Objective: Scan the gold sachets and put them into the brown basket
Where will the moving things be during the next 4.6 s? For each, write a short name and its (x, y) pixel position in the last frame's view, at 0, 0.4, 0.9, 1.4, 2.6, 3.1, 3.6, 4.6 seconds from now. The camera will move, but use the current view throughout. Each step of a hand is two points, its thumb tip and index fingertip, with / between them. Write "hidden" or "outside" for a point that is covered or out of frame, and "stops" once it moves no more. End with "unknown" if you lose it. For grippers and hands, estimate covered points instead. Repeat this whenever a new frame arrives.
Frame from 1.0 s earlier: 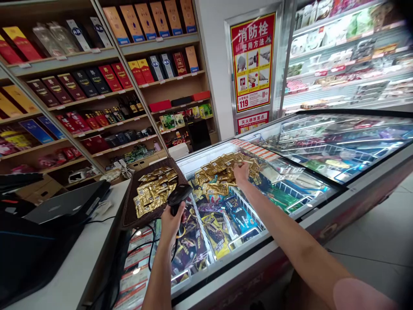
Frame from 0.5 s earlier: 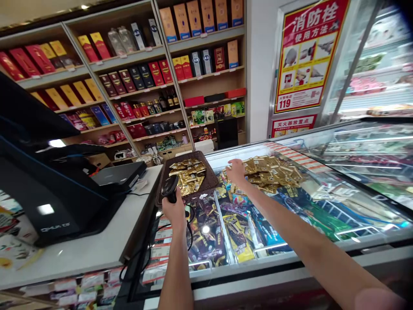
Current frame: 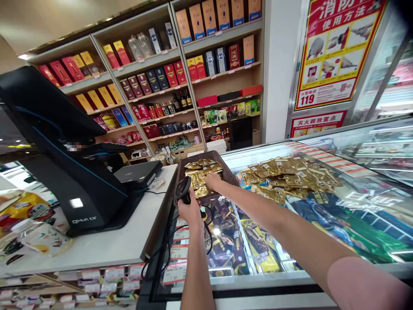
black barcode scanner: (183, 189) (185, 187) (190, 185) (230, 187) (198, 181) (182, 188) (188, 185) (233, 186)
gold sachet: hidden (205, 179) (213, 167) (262, 175) (272, 163) hidden hidden hidden
left hand: (191, 188)/(192, 197) (194, 187)/(193, 196) (199, 186)/(197, 193) (237, 195)/(232, 199) (207, 185)/(204, 190) (190, 188)/(190, 197) (196, 186)/(195, 195) (242, 197)/(236, 199)
right hand: (208, 186)/(205, 183) (213, 180)/(204, 181) (216, 174)/(215, 169) (267, 172)/(265, 175) (266, 167)/(267, 162) (202, 181)/(208, 179) unknown

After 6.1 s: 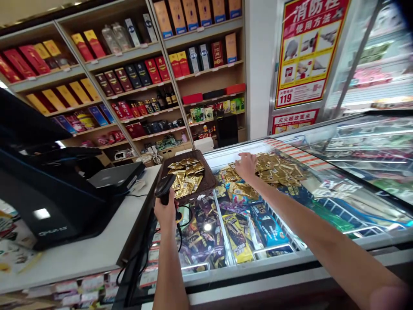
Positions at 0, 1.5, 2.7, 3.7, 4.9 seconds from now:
black barcode scanner: (164, 187) (174, 187) (207, 189) (211, 190) (200, 185)
gold sachet: hidden hidden (230, 175) (230, 177) (277, 157)
left hand: (174, 189)/(172, 194) (182, 189)/(180, 194) (213, 197)/(209, 200) (216, 198)/(212, 201) (208, 191)/(202, 197)

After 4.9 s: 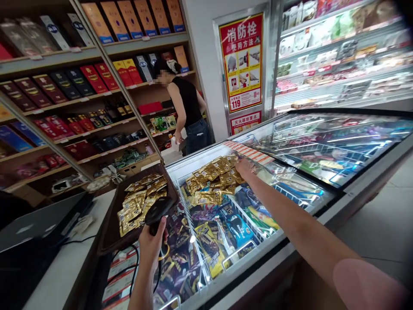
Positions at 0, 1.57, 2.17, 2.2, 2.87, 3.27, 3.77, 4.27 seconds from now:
black barcode scanner: (159, 212) (117, 226) (170, 215) (172, 214) (174, 215) (160, 214) (111, 231) (112, 230)
gold sachet: hidden hidden (199, 188) (200, 189) (203, 189) (211, 173) hidden hidden
left hand: (167, 217)/(164, 224) (128, 227)/(133, 230) (175, 225)/(172, 227) (177, 225)/(174, 227) (180, 227)/(176, 228) (167, 222)/(166, 227) (123, 229)/(124, 235) (122, 232)/(126, 236)

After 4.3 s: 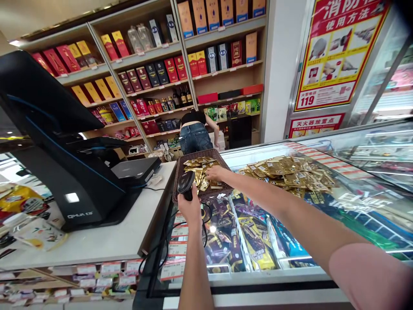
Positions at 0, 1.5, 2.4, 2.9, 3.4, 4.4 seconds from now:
black barcode scanner: (186, 183) (239, 188) (233, 185) (216, 180) (191, 164) (193, 159)
gold sachet: (202, 177) (261, 177) (273, 169) hidden hidden hidden
gold sachet: hidden hidden hidden hidden (212, 167) (219, 162)
left hand: (194, 186)/(193, 192) (247, 198)/(239, 199) (241, 194)/(234, 197) (221, 187)/(216, 192) (198, 165)/(193, 173) (200, 163)/(195, 170)
right hand: (212, 178)/(208, 181) (270, 176)/(267, 181) (280, 176)/(276, 169) (269, 182)/(263, 181) (220, 169)/(219, 170) (224, 165)/(222, 164)

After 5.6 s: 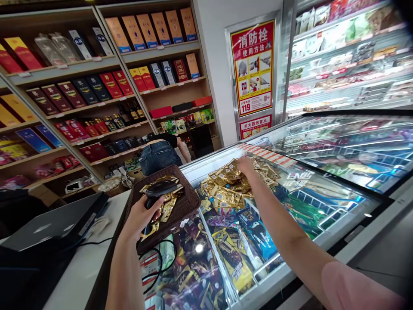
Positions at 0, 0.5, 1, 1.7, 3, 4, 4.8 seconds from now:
black barcode scanner: (159, 189) (131, 204) (122, 206) (155, 192) (160, 191) (119, 210) (147, 186)
gold sachet: hidden hidden (150, 209) (200, 181) (215, 173) hidden hidden
gold sachet: hidden hidden hidden hidden hidden (150, 214) (200, 178)
left hand: (167, 199)/(159, 206) (138, 208)/(134, 216) (128, 210)/(128, 217) (162, 201)/(157, 207) (167, 201)/(160, 208) (126, 214)/(124, 223) (155, 193)/(152, 199)
right hand: (236, 166)/(236, 164) (194, 184)/(193, 184) (153, 223)/(152, 215) (203, 182)/(203, 182) (220, 176)/(221, 172) (146, 220)/(162, 207) (203, 178)/(202, 179)

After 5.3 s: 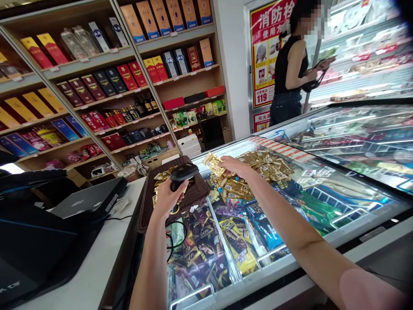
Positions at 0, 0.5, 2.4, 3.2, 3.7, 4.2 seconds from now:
black barcode scanner: (183, 174) (182, 174) (148, 185) (175, 176) (182, 177) (178, 175)
gold sachet: hidden hidden (177, 183) (210, 168) (211, 168) hidden
left hand: (190, 182)/(184, 186) (190, 181)/(183, 185) (155, 188)/(151, 195) (181, 185)/(175, 189) (187, 185)/(183, 188) (184, 183)/(177, 189)
right hand: (219, 165)/(217, 164) (228, 162)/(228, 162) (182, 188)/(183, 181) (210, 172)/(212, 171) (212, 171)/(214, 170) unknown

